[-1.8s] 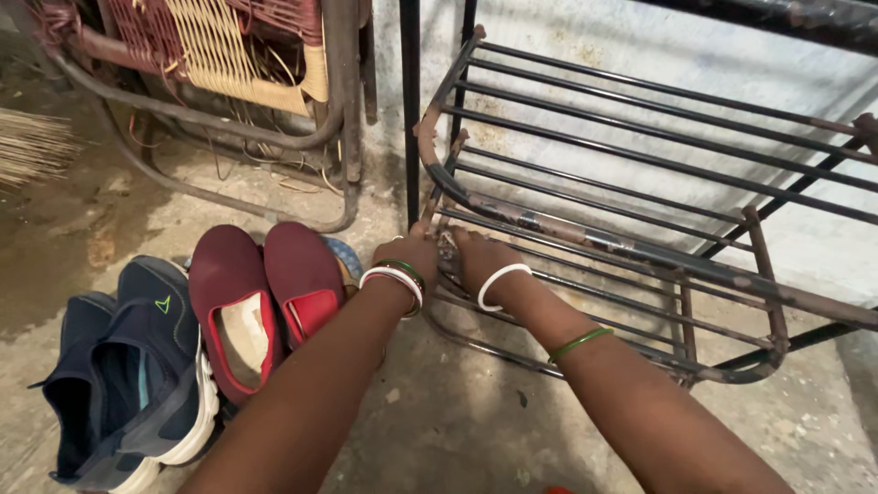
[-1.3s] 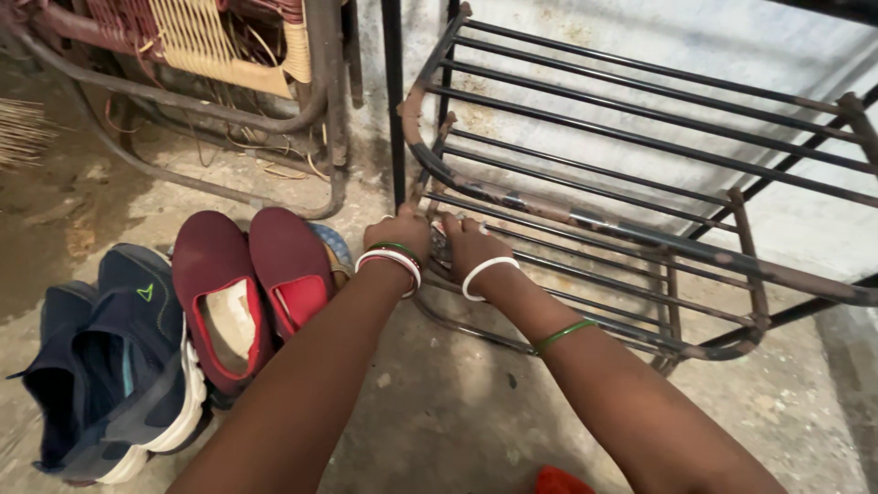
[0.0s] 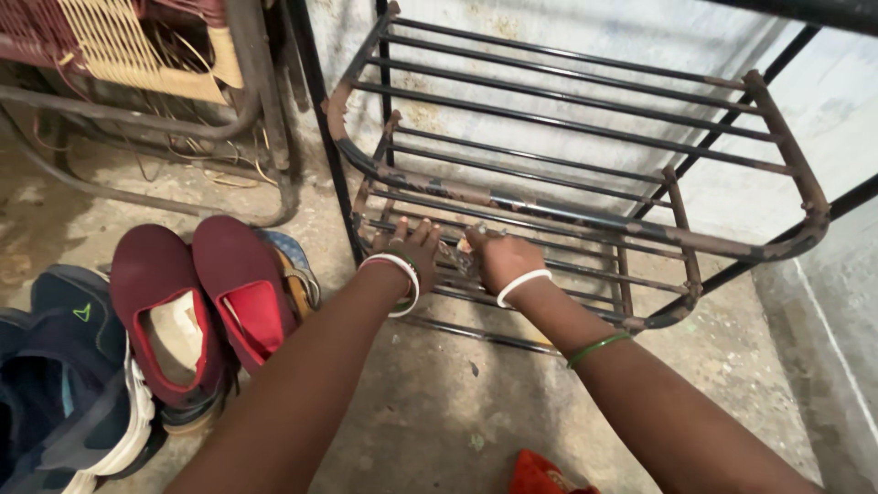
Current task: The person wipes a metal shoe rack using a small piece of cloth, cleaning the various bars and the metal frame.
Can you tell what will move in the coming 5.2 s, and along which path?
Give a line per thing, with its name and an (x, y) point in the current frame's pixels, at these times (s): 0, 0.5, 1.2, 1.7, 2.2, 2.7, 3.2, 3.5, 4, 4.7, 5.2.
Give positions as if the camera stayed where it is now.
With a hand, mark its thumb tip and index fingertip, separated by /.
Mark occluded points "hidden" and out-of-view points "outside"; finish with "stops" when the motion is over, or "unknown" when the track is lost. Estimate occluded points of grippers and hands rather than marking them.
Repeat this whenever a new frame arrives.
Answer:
small multicolored patterned cloth: (466, 254) (446, 233) (403, 227) (390, 224) (424, 238) (395, 229) (397, 214) (404, 223) (411, 221) (402, 220) (441, 234)
left hand: (433, 268)/(437, 226) (437, 266)/(402, 218) (423, 272)/(377, 208) (402, 275)/(374, 217) (408, 277)/(374, 218) (393, 285)/(370, 222) (400, 273)/(385, 223) (382, 280)/(375, 224) (394, 292)/(389, 240) (383, 285)/(394, 245) (389, 289)/(385, 220)
right hand: (484, 261)/(469, 233) (443, 264)/(436, 238) (417, 259)/(399, 230) (401, 248)/(393, 230) (440, 250)/(417, 230) (408, 246)/(394, 227) (399, 247)/(394, 232) (409, 247)/(396, 231) (405, 259)/(407, 240) (396, 252)/(401, 238) (447, 255)/(438, 239)

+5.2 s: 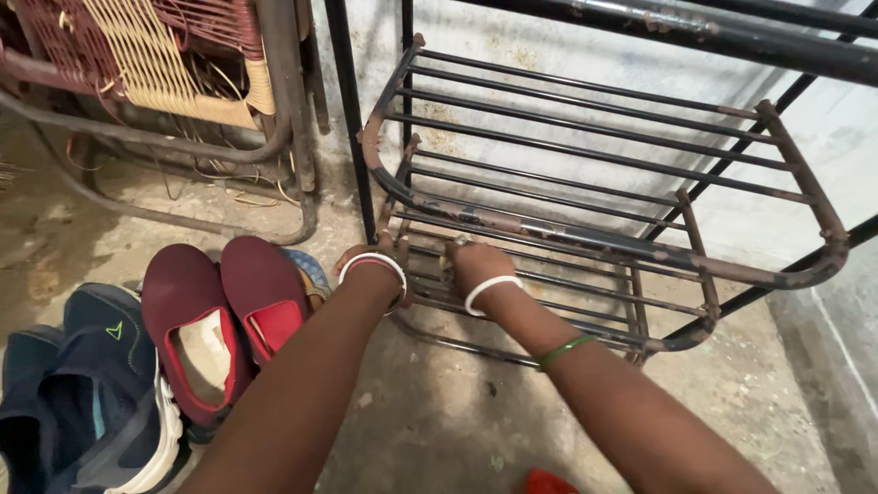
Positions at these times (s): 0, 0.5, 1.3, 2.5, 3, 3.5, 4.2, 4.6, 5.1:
small multicolored patterned cloth: (454, 252) (446, 254) (497, 281) (524, 280) (545, 274) (585, 282) (587, 286) (560, 279) (553, 279)
left hand: (404, 305)/(400, 239) (403, 312)/(402, 256) (486, 324)/(457, 250) (529, 335)/(501, 263) (503, 321)/(500, 264) (514, 338)/(501, 262) (516, 343)/(510, 264) (505, 343)/(501, 270) (508, 339)/(505, 268)
right hand: (460, 273)/(451, 258) (457, 276)/(446, 259) (510, 290)/(496, 266) (526, 293)/(520, 265) (510, 287)/(510, 278) (549, 302)/(548, 285) (556, 297)/(553, 280) (535, 300)/(531, 275) (525, 298)/(524, 285)

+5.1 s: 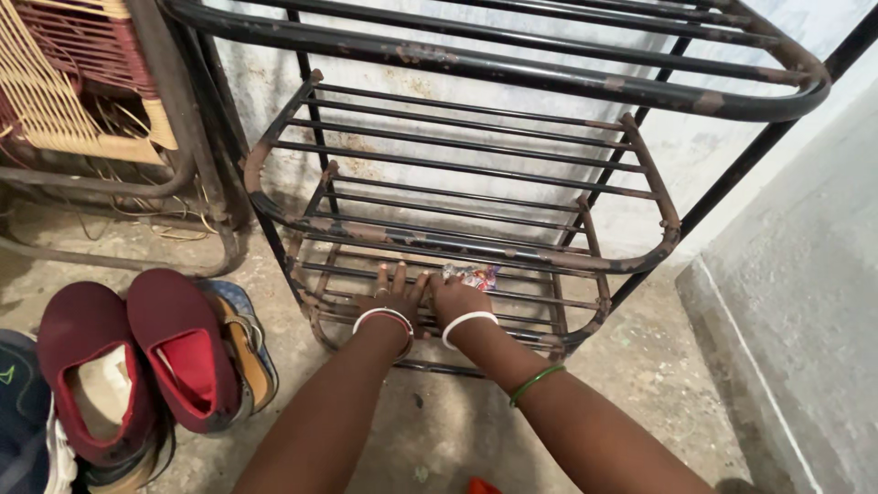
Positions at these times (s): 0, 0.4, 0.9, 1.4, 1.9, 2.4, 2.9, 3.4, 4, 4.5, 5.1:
small multicolored patterned cloth: (471, 277) (496, 286) (520, 286) (537, 283) (539, 286) (564, 279) (584, 286) (559, 293) (608, 234) (593, 257) (610, 246)
left hand: (430, 339)/(425, 271) (449, 318)/(443, 271) (452, 336)/(457, 276) (494, 344)/(489, 281) (492, 339)/(491, 277) (518, 350)/(516, 268) (511, 353)/(521, 285) (550, 308)/(553, 291) (554, 316)/(549, 275) (549, 326)/(550, 282) (548, 328)/(543, 280)
right hand: (444, 298)/(445, 285) (482, 304)/(483, 289) (503, 306)/(490, 277) (514, 305)/(519, 296) (500, 307)/(500, 308) (534, 302)/(536, 300) (554, 312)/(560, 306) (559, 314)/(567, 309) (575, 252)/(584, 245) (571, 264)/(579, 260) (578, 253)/(583, 246)

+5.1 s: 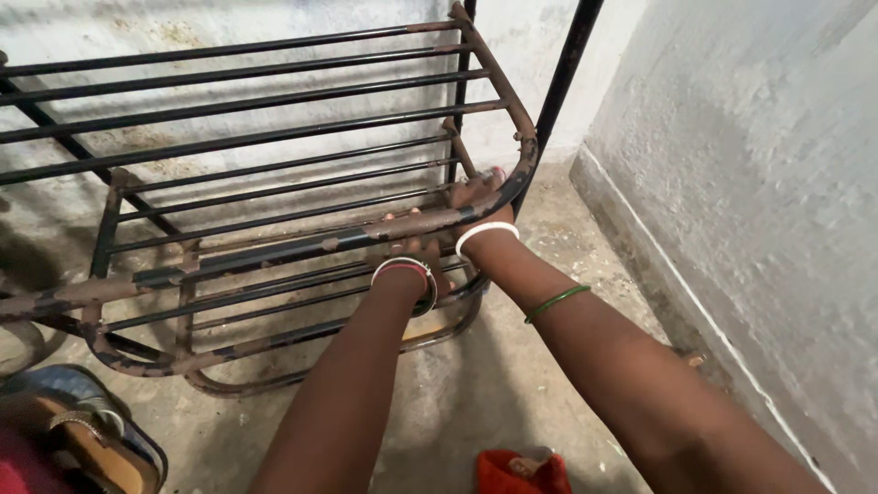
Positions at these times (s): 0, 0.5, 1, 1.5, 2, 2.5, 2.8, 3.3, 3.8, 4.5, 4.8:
small multicolored patterned cloth: (488, 177) (473, 182) (484, 203) (483, 194) hidden hidden hidden (439, 208) (468, 218) (464, 222) hidden
left hand: (451, 289)/(433, 237) (438, 291)/(430, 240) (433, 291)/(419, 242) (440, 294)/(420, 259) (445, 290)/(426, 248) (429, 288)/(429, 257) (445, 292)/(425, 255) (440, 296)/(416, 237) (447, 286)/(418, 231) (405, 306)/(399, 257) (392, 306)/(383, 258)
right hand: (458, 196)/(462, 185) (437, 227)/(447, 196) (437, 233)/(443, 219) (447, 214)/(444, 209) unknown

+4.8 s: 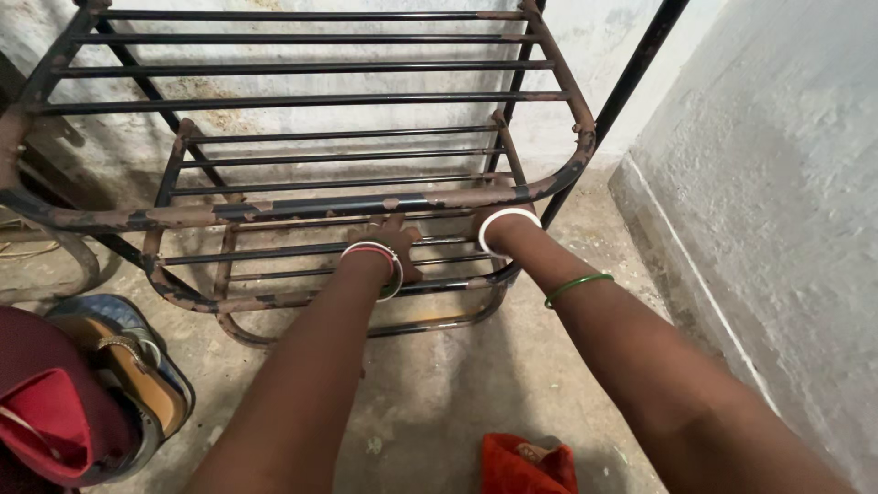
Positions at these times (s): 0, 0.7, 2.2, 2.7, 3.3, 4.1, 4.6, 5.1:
small multicolored patterned cloth: hidden hidden hidden hidden (393, 231) (364, 224) (338, 221) (312, 218)
left hand: (420, 283)/(417, 236) (411, 281)/(407, 237) (381, 278)/(369, 240) (356, 281)/(347, 245) (346, 283)/(336, 241) (292, 285)/(276, 239) (289, 288)/(274, 237) (264, 292)/(238, 239)
right hand: (470, 223)/(482, 211) (459, 220)/(469, 211) (421, 217)/(433, 215) (441, 228)/(447, 226) (392, 234)/(394, 221) (367, 240)/(369, 236) (314, 248)/(316, 235) (291, 242)/(286, 227)

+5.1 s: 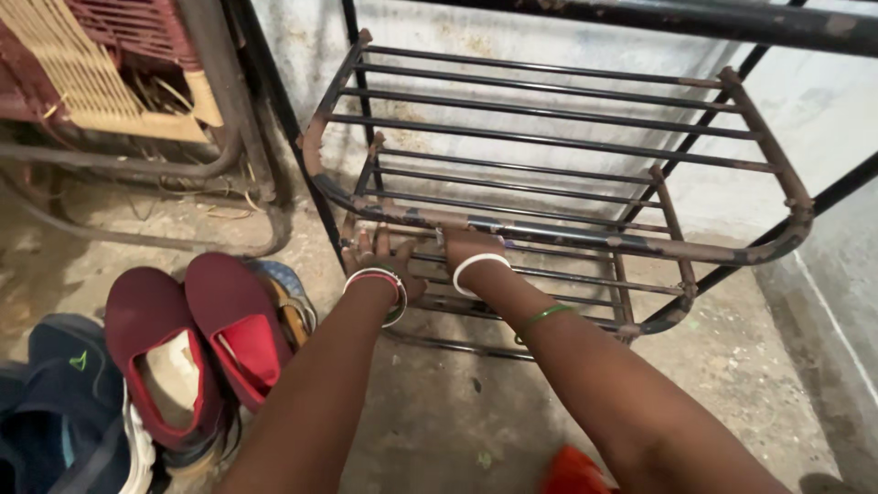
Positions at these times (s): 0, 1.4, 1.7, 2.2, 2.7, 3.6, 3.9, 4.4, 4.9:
small multicolored patterned cloth: (473, 236) hidden (423, 214) hidden hidden (417, 191) (409, 196) (408, 183) (394, 178)
left hand: (424, 288)/(412, 238) (413, 275)/(389, 228) (407, 269)/(384, 230) (360, 215)/(340, 204) (352, 211)/(341, 211) (358, 228)/(342, 215) (353, 228)/(341, 210) (350, 233)/(335, 238) (407, 238)/(389, 201)
right hand: (452, 252)/(448, 238) (428, 245)/(411, 221) (396, 238)/(389, 218) (366, 232)/(369, 222) (373, 204)/(371, 196) (368, 207)/(365, 194) (356, 216)/(354, 213) (382, 202)/(378, 187) (397, 196)/(392, 180)

